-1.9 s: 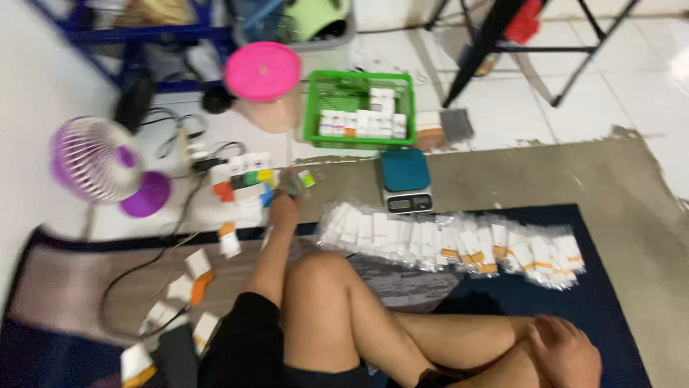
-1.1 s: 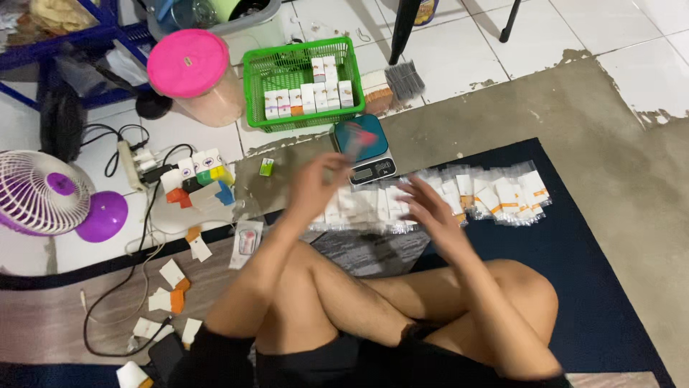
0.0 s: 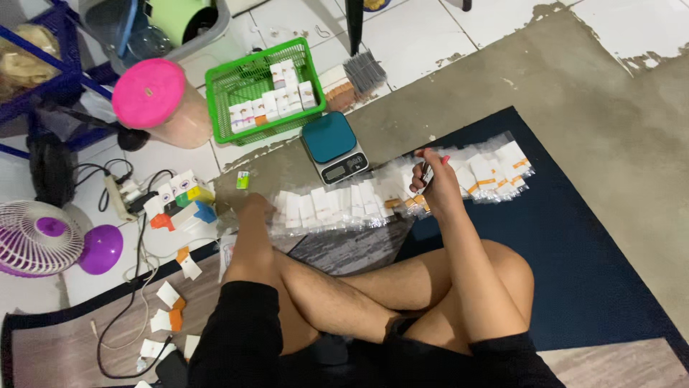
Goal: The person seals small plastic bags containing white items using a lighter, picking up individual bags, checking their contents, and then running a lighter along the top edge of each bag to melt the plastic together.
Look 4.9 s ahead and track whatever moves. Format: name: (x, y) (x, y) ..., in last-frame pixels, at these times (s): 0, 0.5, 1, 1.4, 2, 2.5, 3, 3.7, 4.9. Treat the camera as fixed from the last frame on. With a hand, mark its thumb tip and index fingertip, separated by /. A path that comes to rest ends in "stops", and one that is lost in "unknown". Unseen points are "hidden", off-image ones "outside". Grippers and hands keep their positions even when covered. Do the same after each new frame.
small red and metal stapler: (433, 172) (429, 174) (426, 175) (379, 194) (374, 191) (371, 218) (363, 238) stops
small clear bag with white item: hidden (274, 199) (281, 196) (341, 200) (334, 193) (321, 173) (345, 185) (342, 189) (344, 176)
left hand: (273, 210)/(263, 213) (271, 205)/(260, 205) (275, 199)/(270, 195) (344, 195)/(343, 197) (317, 176)/(329, 176) (312, 174)/(312, 170) (337, 183)/(334, 182) (351, 204)/(343, 177) (324, 176)/(323, 171)
right hand: (426, 150)/(418, 153) (420, 152)/(414, 154) (414, 157)/(410, 159) (357, 195)/(357, 186) (352, 191)/(357, 190) (364, 227)/(366, 213) (360, 187)/(360, 183) (360, 185)/(357, 177) (364, 186)/(364, 176)

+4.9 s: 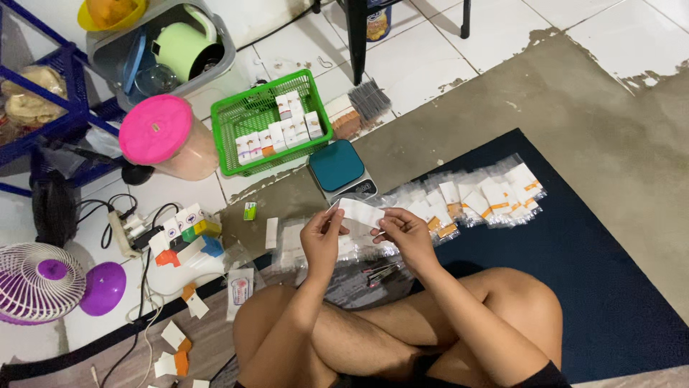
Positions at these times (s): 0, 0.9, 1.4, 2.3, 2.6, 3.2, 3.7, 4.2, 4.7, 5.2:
small clear bag with white item: (361, 212) (375, 214) (374, 223) (375, 227) (375, 226) (376, 221) (372, 229) (373, 251) (362, 235) (359, 219)
left hand: (340, 213)/(338, 208) (356, 218)/(352, 215) (362, 226)/(358, 225) (375, 241)/(366, 212) (371, 237)/(359, 202) (356, 221)/(356, 222) (365, 225)/(364, 220) (357, 247)/(359, 241) (357, 242)/(357, 230) (364, 220)/(360, 231)
right hand: (381, 222)/(380, 211) (388, 213)/(386, 208) (388, 213)/(387, 210) (384, 216)/(379, 218) (383, 216)/(380, 215) (386, 214)/(385, 210) (379, 222)/(374, 215) (394, 242)/(380, 238) (374, 240)/(371, 231) (370, 229)/(368, 221)

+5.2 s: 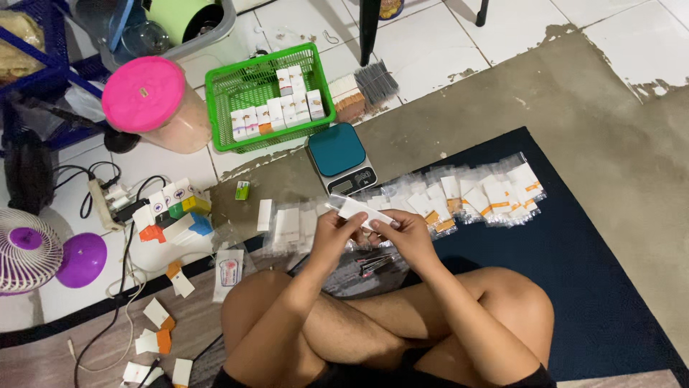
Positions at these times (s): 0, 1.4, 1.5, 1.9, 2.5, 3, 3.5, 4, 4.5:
small clear bag with white item: (362, 212) (351, 209) (351, 209) (355, 207) (364, 233) (375, 241) (374, 246) (377, 231) (374, 231)
left hand: (368, 213)/(361, 224) (355, 200)/(358, 210) (349, 201)/(347, 210) (340, 200)/(340, 199) (363, 215)/(360, 209) (373, 216)/(371, 209) (371, 221)/(371, 224) (381, 227)/(374, 221) (379, 223)/(375, 218)
right hand: (372, 223)/(371, 215) (365, 225)/(361, 220) (367, 225)/(363, 220) (370, 225)/(367, 222) (373, 226)/(373, 204) (379, 217)/(379, 209) (375, 224)/(376, 219) (382, 214)/(390, 210) (382, 216)/(389, 206)

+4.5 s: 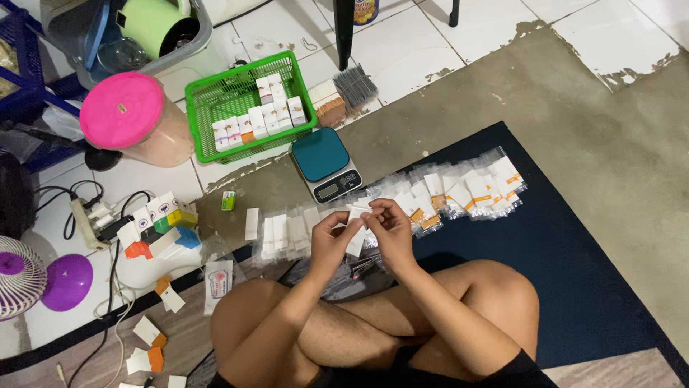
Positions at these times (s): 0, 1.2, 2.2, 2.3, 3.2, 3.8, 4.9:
small red and metal stapler: (364, 266) (364, 266) (364, 266) (364, 266) (359, 267) (362, 213) (404, 211)
small clear bag with white item: (357, 230) (337, 203) (339, 203) (338, 204) (311, 203) (325, 214) (340, 230)
left hand: (362, 221)/(358, 217) (337, 193)/(333, 193) (340, 194)/(335, 193) (340, 196)/(335, 195) (313, 194)/(309, 190) (328, 204)/(323, 203) (346, 231)/(341, 232)
right hand: (364, 214)/(370, 203) (385, 347)/(328, 330) outside outside (373, 268)/(368, 266) (368, 215)/(360, 198) (418, 189)/(403, 203)

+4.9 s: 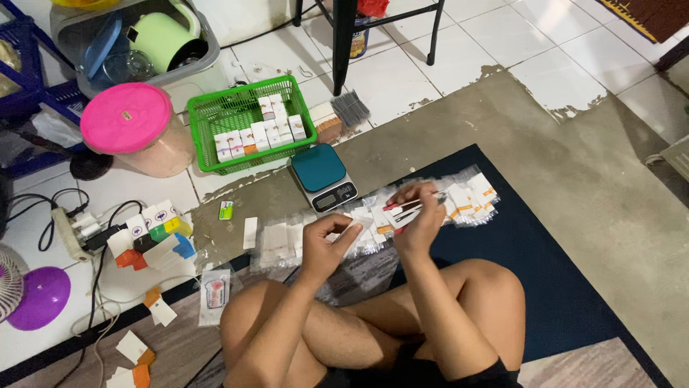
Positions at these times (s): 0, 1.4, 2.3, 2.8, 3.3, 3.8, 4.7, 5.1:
small red and metal stapler: (411, 209) (388, 210) (402, 220) (406, 221) (406, 222) (409, 221) (421, 160) (427, 223)
small clear bag with white item: (356, 225) (360, 237) (359, 245) (357, 249) (361, 239) (365, 239) (374, 154) (374, 154)
left hand: (362, 226)/(357, 227) (365, 225)/(372, 228) (369, 223)/(369, 224) (369, 238)/(376, 240) (384, 244)/(382, 239) (379, 247)/(388, 245) (240, 183)/(242, 187) (260, 237)/(246, 242)
right hand: (427, 187)/(413, 200) (412, 180)/(393, 192) (376, 226)/(381, 225) (380, 222)/(381, 217) (384, 219)/(382, 219) (388, 219)/(387, 219) (404, 151)/(410, 157) (407, 206)/(403, 206)

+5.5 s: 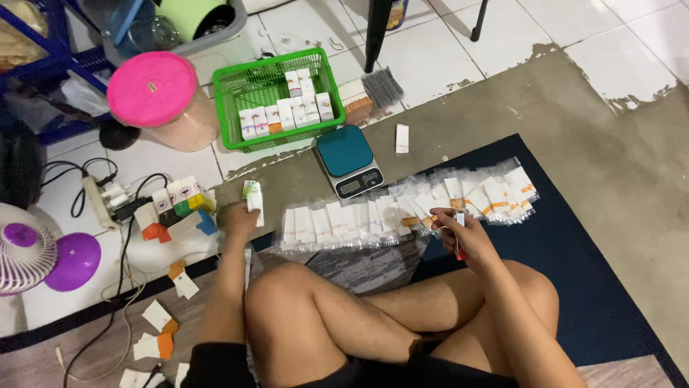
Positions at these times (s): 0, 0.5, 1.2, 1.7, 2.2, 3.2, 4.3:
small red and metal stapler: (460, 233) (375, 270) (392, 264) stops
small clear bag with white item: (254, 205) (289, 196) (391, 213) (387, 172) (381, 179) (374, 200) (382, 210)
left hand: (258, 210)/(254, 208) (278, 187)/(290, 192) (362, 224)/(349, 195) (359, 166)/(352, 161) (358, 177)/(360, 176) (365, 192)/(366, 190) (363, 207)/(365, 198)
right hand: (439, 213)/(433, 213) (380, 281)/(369, 264) (401, 221)/(407, 217) (393, 180)/(399, 157) (399, 173)/(397, 168) (386, 191)/(388, 186) (404, 202)/(397, 195)

